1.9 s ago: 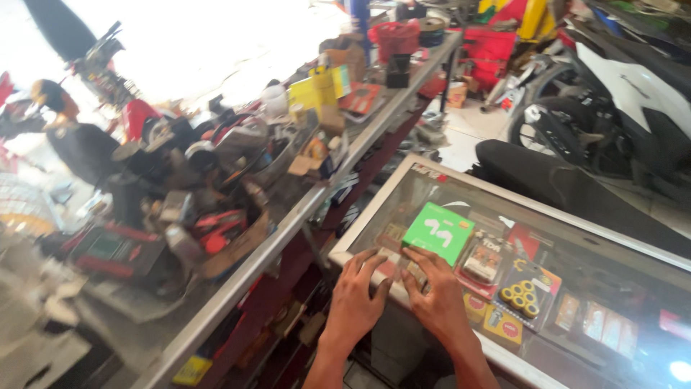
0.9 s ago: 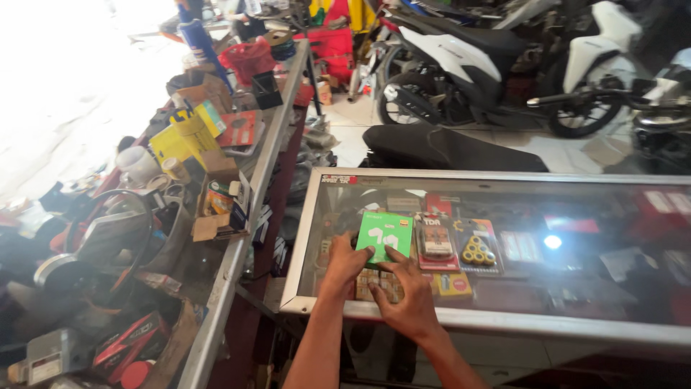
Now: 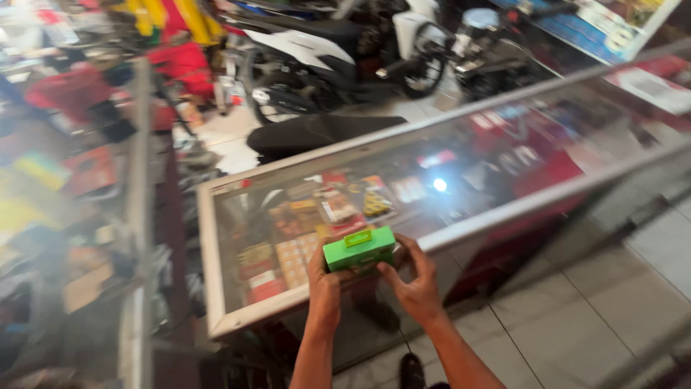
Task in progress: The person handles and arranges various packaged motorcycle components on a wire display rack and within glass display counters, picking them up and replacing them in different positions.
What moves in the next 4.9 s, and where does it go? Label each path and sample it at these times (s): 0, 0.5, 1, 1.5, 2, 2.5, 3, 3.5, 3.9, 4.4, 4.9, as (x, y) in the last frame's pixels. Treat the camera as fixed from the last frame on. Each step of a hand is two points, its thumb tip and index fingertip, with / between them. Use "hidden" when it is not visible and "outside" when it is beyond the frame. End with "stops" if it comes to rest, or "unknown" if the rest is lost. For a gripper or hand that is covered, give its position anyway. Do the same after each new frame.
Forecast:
green earbuds box: (361, 252) (552, 259) outside outside outside outside outside outside outside outside outside
left hand: (351, 278)/(348, 243) (568, 243)/(561, 241) outside outside outside outside outside outside outside outside outside
right hand: (377, 264)/(389, 236) (563, 278)/(570, 262) outside outside outside outside outside outside outside outside outside

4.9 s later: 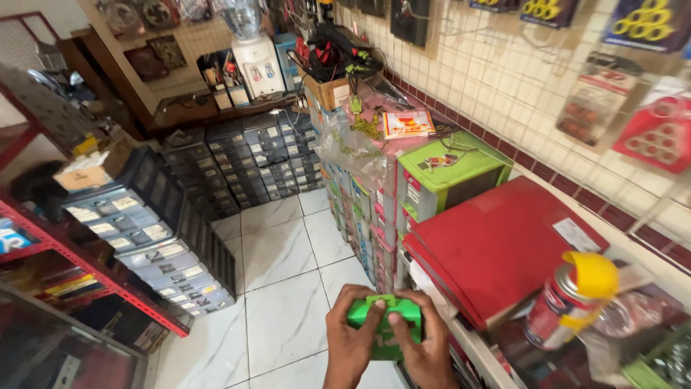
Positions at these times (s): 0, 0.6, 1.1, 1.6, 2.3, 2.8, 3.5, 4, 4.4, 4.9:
green earbuds box: (385, 326) (373, 235) (358, 182) (413, 168) (471, 111) (505, 72) (527, 84) (534, 70) (538, 70) (542, 68)
left hand: (382, 303)/(377, 300) (369, 215)/(366, 211) (359, 160)/(359, 160) (411, 138)/(414, 141) (480, 64)/(482, 62) (519, 16)/(525, 18) (542, 39)/(541, 39) (542, 35)/(541, 33) (530, 50)/(543, 33) (534, 51)/(543, 37)
right hand: (392, 315)/(397, 295) (381, 227)/(387, 223) (363, 181)/(374, 170) (423, 164)/(436, 154) (495, 89)/(506, 79) (526, 34)/(536, 26) (547, 64)/(564, 52) (505, 96)/(528, 47) (512, 104)/(537, 55) (516, 101)/(539, 59)

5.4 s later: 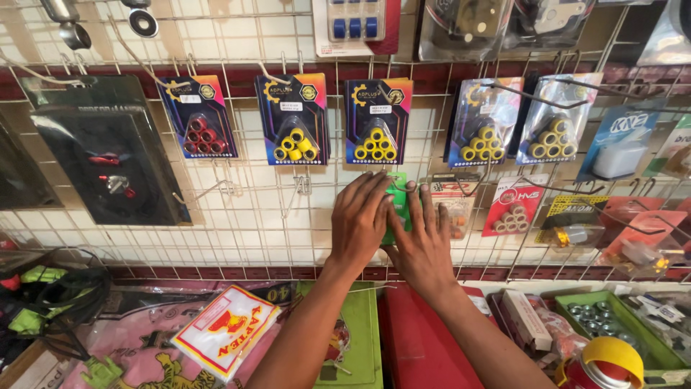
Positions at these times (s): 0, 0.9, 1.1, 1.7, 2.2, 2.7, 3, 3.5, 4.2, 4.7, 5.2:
left hand: (389, 196)/(387, 177) (379, 215)/(374, 187) (381, 219)/(375, 191) (412, 292)/(409, 260) outside/(533, 366) outside outside outside outside outside outside
right hand: (386, 245)/(388, 201) (388, 259)/(387, 204) (386, 262)/(389, 205) (421, 304)/(433, 253) outside outside outside outside outside outside unknown

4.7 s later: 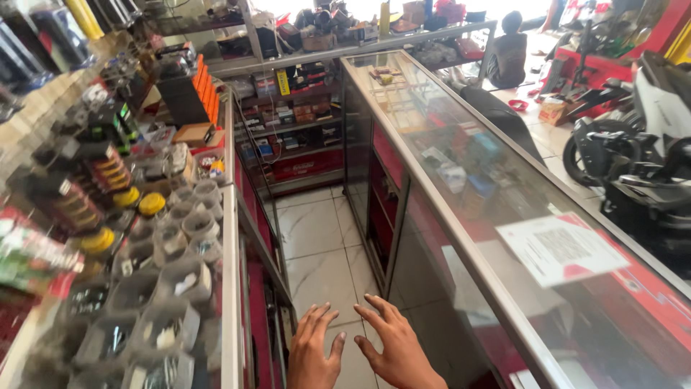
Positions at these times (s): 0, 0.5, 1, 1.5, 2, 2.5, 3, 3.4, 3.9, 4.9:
TDR roller blister pack: (381, 76) (381, 76) (381, 76) (381, 76) (381, 76) (381, 76) (381, 76) (381, 76) (381, 76) (381, 59)
left hand: (341, 335)/(335, 310) (335, 264)/(332, 248) (326, 185)/(320, 167) (307, 157)/(304, 147) (310, 120)/(309, 113) (335, 91)/(336, 85) (347, 72)/(351, 65) (353, 58)/(358, 52) (368, 56)/(373, 52) (375, 59)/(381, 57)
right hand: (358, 340)/(355, 305) (366, 246)/(366, 224) (346, 185)/(349, 168) (323, 154)/(327, 142) (321, 116)/(326, 105) (340, 91)/(344, 81) (347, 77)/(352, 68) (352, 62)/(359, 53) (362, 60)/(371, 53) (362, 56)/(375, 43)

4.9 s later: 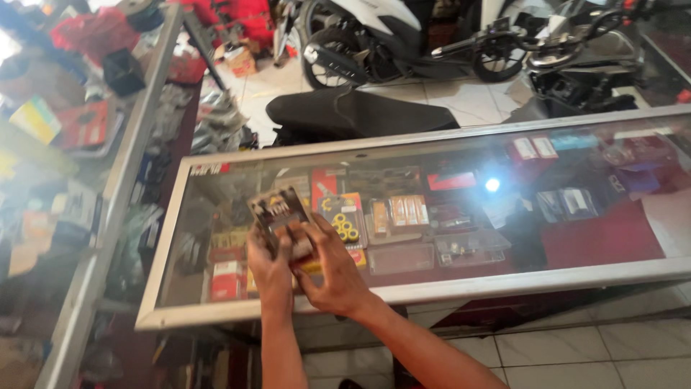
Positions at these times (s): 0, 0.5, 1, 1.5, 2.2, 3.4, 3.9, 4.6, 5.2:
TDR roller blister pack: (284, 223) (369, 240) (541, 238) outside outside outside outside outside outside
left hand: (287, 236)/(266, 218) (354, 245)/(345, 218) (527, 236)/(523, 214) outside outside outside outside outside outside
right hand: (298, 271)/(304, 223) (375, 266)/(400, 213) (558, 270)/(599, 220) outside outside outside outside outside outside

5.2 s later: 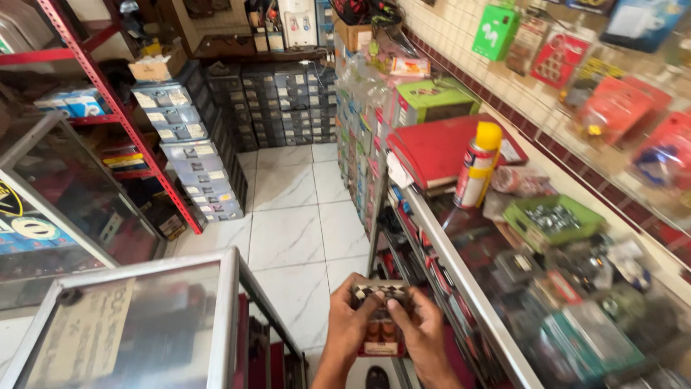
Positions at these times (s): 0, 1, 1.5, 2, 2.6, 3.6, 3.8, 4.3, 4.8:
TDR roller blister pack: (381, 319) (383, 175) (356, 132) (334, 110) (352, 91) (407, 67) (406, 57) (406, 27) outside
left hand: (381, 290)/(376, 294) (385, 155)/(380, 148) (358, 117)/(358, 114) (334, 96)/(336, 101) (353, 76)/(355, 80) (408, 45)/(412, 48) (407, 34)/(412, 40) (406, 5)/(412, 12) outside
right hand: (391, 300)/(388, 295) (391, 169)/(389, 166) (364, 125)/(364, 124) (342, 103)/(343, 102) (362, 88)/(365, 88) (422, 76)/(427, 75) (421, 66)/(427, 65) (422, 31)/(424, 31) outside

